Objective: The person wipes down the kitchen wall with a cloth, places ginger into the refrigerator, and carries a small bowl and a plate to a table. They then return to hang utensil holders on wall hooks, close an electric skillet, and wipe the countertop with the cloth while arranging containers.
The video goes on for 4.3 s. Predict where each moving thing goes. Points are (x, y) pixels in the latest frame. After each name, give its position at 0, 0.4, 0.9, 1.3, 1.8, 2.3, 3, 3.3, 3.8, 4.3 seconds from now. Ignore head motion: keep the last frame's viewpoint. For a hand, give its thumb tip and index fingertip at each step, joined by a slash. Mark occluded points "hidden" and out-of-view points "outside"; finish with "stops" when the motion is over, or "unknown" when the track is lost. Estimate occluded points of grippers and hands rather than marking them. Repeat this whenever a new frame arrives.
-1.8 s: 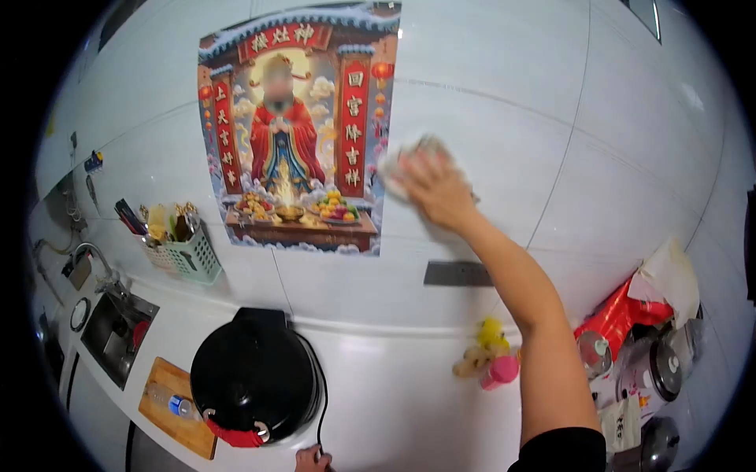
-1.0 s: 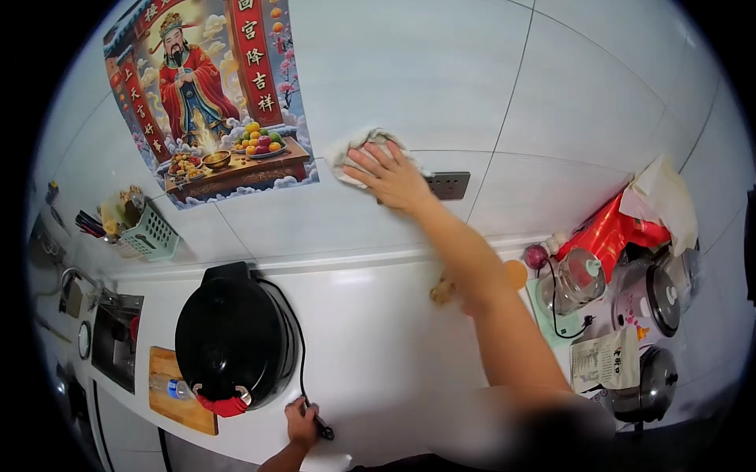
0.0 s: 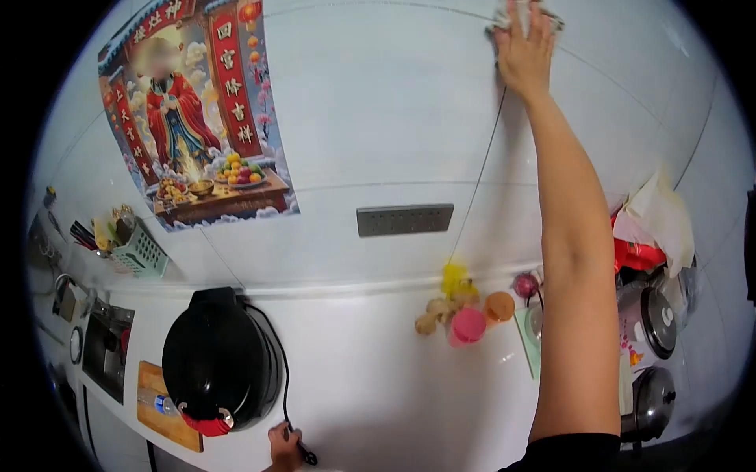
white cleaning cloth: (524, 20) (375, 162) (350, 39) (332, 250) (268, 239) (245, 262) (421, 269) (415, 245) (468, 238) (539, 351)
large ginger root: (438, 313) (438, 313) (438, 313) (438, 313) (438, 313) (438, 313) (438, 313) (438, 313) (438, 313) (449, 301)
left hand: (299, 442)/(298, 436) (303, 439)/(290, 428) (298, 444)/(298, 434) (294, 442)/(294, 433) (292, 442)/(293, 432) (292, 440)/(294, 431) (293, 437)/(295, 428) (293, 438)/(295, 429) (388, 390)/(386, 369) (451, 316)/(443, 295)
right hand: (488, 35)/(509, 5) (390, 157)/(358, 157) (316, 68)/(309, 28) (317, 269)/(307, 251) (275, 256)/(254, 248) (250, 276)/(230, 269) (412, 284)/(390, 274) (420, 259)/(394, 255) (480, 264)/(464, 253) (554, 361)/(550, 342)

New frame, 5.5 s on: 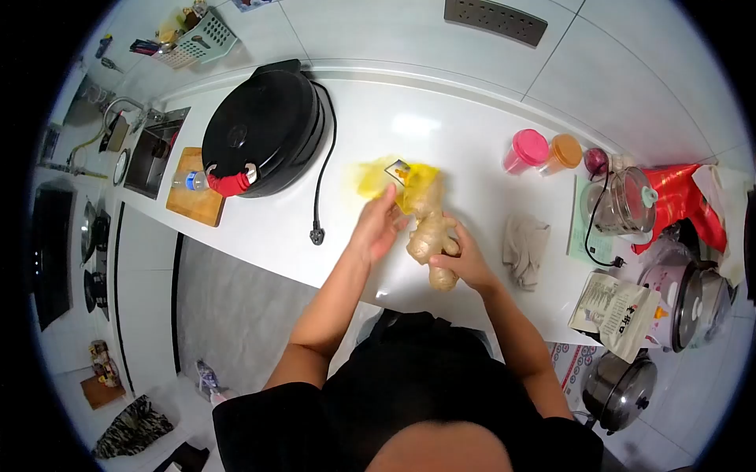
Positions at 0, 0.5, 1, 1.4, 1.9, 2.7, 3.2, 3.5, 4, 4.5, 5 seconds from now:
large ginger root: (432, 234) (463, 236) (470, 224) (483, 284) outside outside outside outside outside outside outside
yellow mesh bag: (399, 182) (379, 182) (405, 209) stops
dark gray refrigerator door: hidden hidden hidden outside outside outside (610, 448) (571, 468) (537, 462) (556, 418) (537, 459)
left hand: (394, 188)/(399, 187) (378, 197)/(378, 192) (404, 218)/(391, 195) (498, 247)/(503, 244) outside outside outside outside outside outside outside
right hand: (432, 260)/(437, 216) (464, 270)/(467, 227) (464, 258)/(470, 224) (512, 335)/(514, 300) outside outside outside outside outside outside outside

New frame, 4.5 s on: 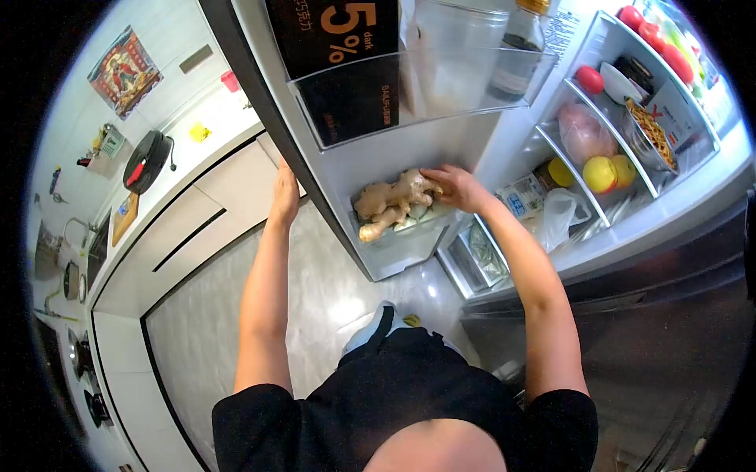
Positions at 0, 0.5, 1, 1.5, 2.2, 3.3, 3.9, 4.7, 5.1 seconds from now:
white cleaning cloth: (252, 99) (252, 99) (252, 99) (252, 99) (252, 99) (230, 115) (187, 158) (192, 158) (276, 98)
large ginger root: (411, 189) (434, 219) hidden hidden hidden hidden hidden hidden hidden
yellow mesh bag: (198, 131) (198, 131) (198, 131) (198, 131) (198, 131) (196, 127) (147, 173) (152, 166) (189, 149)
dark gray refrigerator door: (366, 124) (384, 143) (551, 146) (557, 175) (557, 175) hidden hidden hidden hidden
left hand: (282, 161)/(295, 157) (295, 204)/(308, 184) (348, 298)/(346, 282) (290, 399)/(295, 402) (225, 227)/(225, 218) (186, 128)/(189, 125) (146, 171)/(148, 171) (155, 165)/(155, 165) (186, 153)/(186, 148)
right hand: (441, 198)/(423, 170) (470, 252)/(464, 231) (458, 352)/(484, 333) (520, 256)/(562, 268) (264, 129)/(269, 113) (223, 117)/(221, 111) (181, 162)/(176, 162) (186, 161)/(181, 160) (262, 101)/(265, 93)

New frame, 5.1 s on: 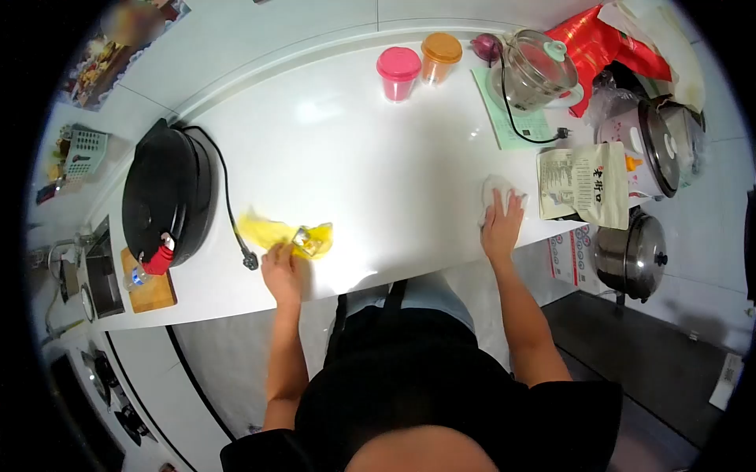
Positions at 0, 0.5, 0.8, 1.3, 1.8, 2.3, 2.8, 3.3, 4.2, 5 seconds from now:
white cleaning cloth: (502, 198) (350, 209) (449, 128) (373, 58) (305, 91) (245, 100) (355, 62) (417, 127) (399, 53) (455, 55)
pink-lidded container: (398, 72) (398, 72) (400, 71) (258, 231) (267, 169) (275, 164) (256, 137) (268, 111) stops
orange-lidded container: (439, 57) (439, 57) (439, 57) (439, 57) (439, 57) (439, 57) (439, 57) (439, 57) (308, 161) (346, 68)
left hand: (289, 259)/(286, 244) (388, 122)/(369, 72) (406, 83)/(403, 48) (274, 227)/(243, 196) (281, 166)/(251, 137) (292, 162)/(264, 130) (271, 136)/(247, 111) (336, 88)/(314, 43) (320, 168)/(303, 127) (354, 77)/(347, 43)
right hand: (488, 208)/(496, 189) (324, 221)/(311, 205) (425, 136)/(428, 117) (356, 55)/(363, 46) (304, 111)/(292, 106) (241, 114)/(232, 109) (344, 77)/(341, 65) (409, 151)/(404, 128) (382, 59)/(384, 50) (437, 64)/(439, 50)

